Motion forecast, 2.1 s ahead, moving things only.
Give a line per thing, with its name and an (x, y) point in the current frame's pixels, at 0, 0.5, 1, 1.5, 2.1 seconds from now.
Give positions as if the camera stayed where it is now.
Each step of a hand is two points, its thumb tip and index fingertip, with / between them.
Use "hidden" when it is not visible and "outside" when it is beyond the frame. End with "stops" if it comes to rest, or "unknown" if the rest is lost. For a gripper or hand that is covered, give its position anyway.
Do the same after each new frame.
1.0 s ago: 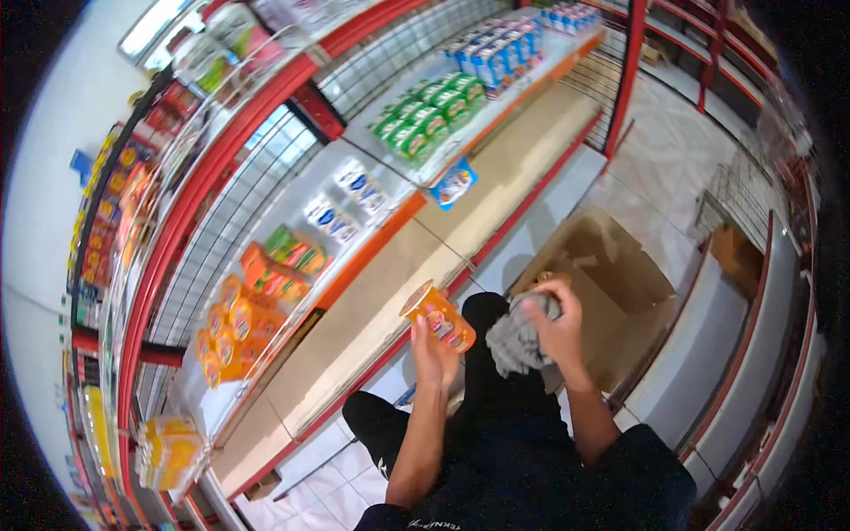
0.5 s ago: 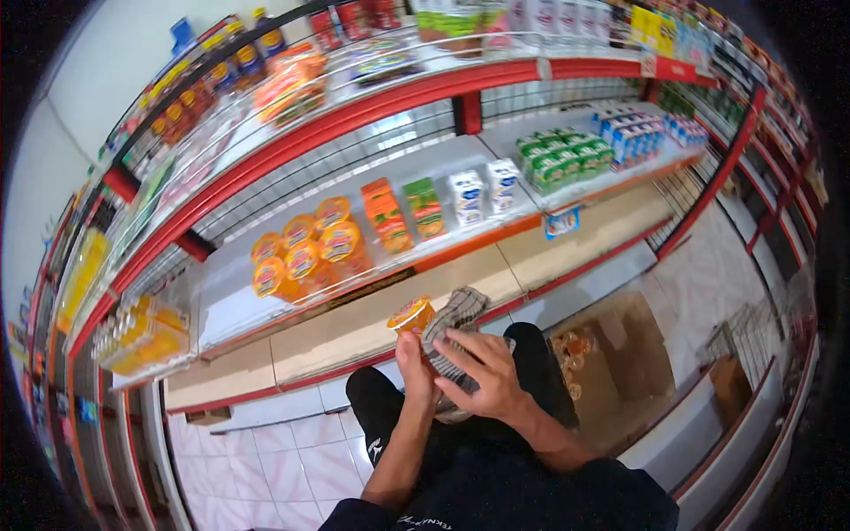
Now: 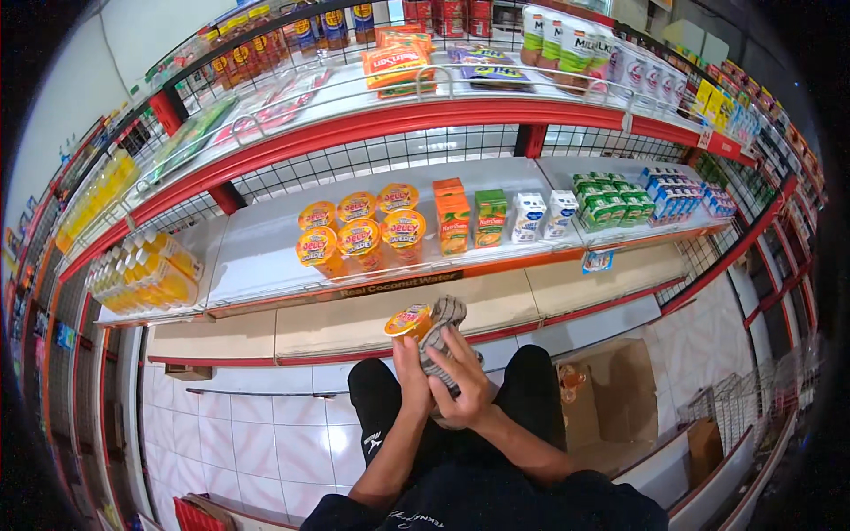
orange jelly drink cup: (412, 328) (403, 334) (379, 332) (368, 325) (358, 345)
grey checked cloth: (442, 339) (439, 329) (404, 324) (391, 342) (376, 327)
left hand: (404, 339)/(408, 322) (404, 345)/(400, 327) (363, 344)/(371, 327) (351, 342)/(356, 321) (381, 363)/(355, 325)
right hand: (437, 372)/(440, 338) (423, 375)/(426, 342) (400, 365)/(402, 341) (381, 375)/(392, 323) (383, 359)/(379, 328)

